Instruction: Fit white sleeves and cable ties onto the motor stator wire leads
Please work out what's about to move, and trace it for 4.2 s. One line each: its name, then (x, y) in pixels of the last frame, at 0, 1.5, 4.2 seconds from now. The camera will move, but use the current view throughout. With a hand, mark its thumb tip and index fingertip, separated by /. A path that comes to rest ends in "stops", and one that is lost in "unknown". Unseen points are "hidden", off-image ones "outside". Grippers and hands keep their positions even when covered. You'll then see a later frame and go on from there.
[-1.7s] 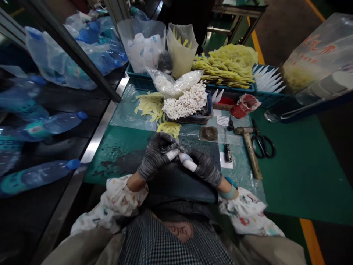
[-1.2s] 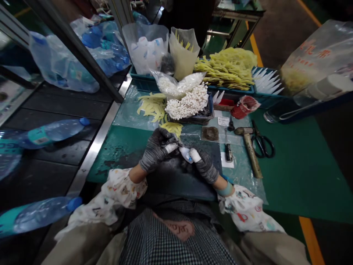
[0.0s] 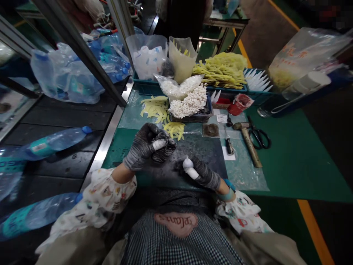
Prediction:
right hand: (186, 169)/(178, 159) (171, 168)/(167, 152) unknown

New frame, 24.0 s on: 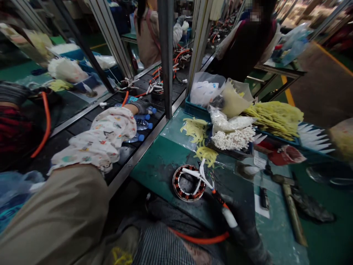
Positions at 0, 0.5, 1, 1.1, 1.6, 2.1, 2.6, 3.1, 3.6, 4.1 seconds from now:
left hand: (158, 110)/(153, 107) (148, 147)/(149, 140) (136, 149)/(140, 141) (144, 156)/(149, 146) (181, 179)/(182, 190) (177, 173)/(181, 182) (207, 200)/(212, 171) (221, 183)/(217, 181) (223, 221)/(219, 193) (190, 152)/(193, 154)
right hand: (226, 207)/(219, 197) (226, 209)/(221, 198) (227, 209)/(221, 197) (227, 209)/(221, 196) (201, 195)/(192, 188) (197, 193)/(192, 195) (215, 211)/(214, 199) (302, 227)/(286, 196) (229, 207)/(226, 204) (243, 182)/(227, 172)

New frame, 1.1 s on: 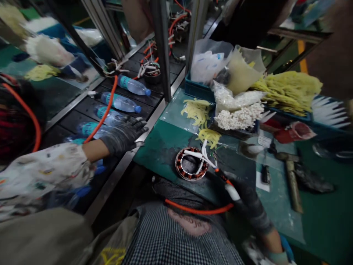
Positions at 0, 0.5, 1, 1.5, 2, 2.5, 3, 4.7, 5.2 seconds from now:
left hand: (145, 141)/(150, 131) (183, 161)/(185, 171) (179, 156)/(184, 164) (210, 179)/(214, 152) (223, 162)/(219, 161) (225, 196)/(221, 172) (192, 134)/(195, 137) (189, 178)/(195, 172) (179, 185)/(186, 180)
right hand: (229, 185)/(223, 175) (203, 175)/(195, 169) (199, 173)/(195, 175) (217, 188)/(216, 177) (304, 198)/(290, 171) (231, 184)/(228, 181) (247, 160)/(230, 152) (232, 163)/(218, 158) (190, 170)/(185, 161)

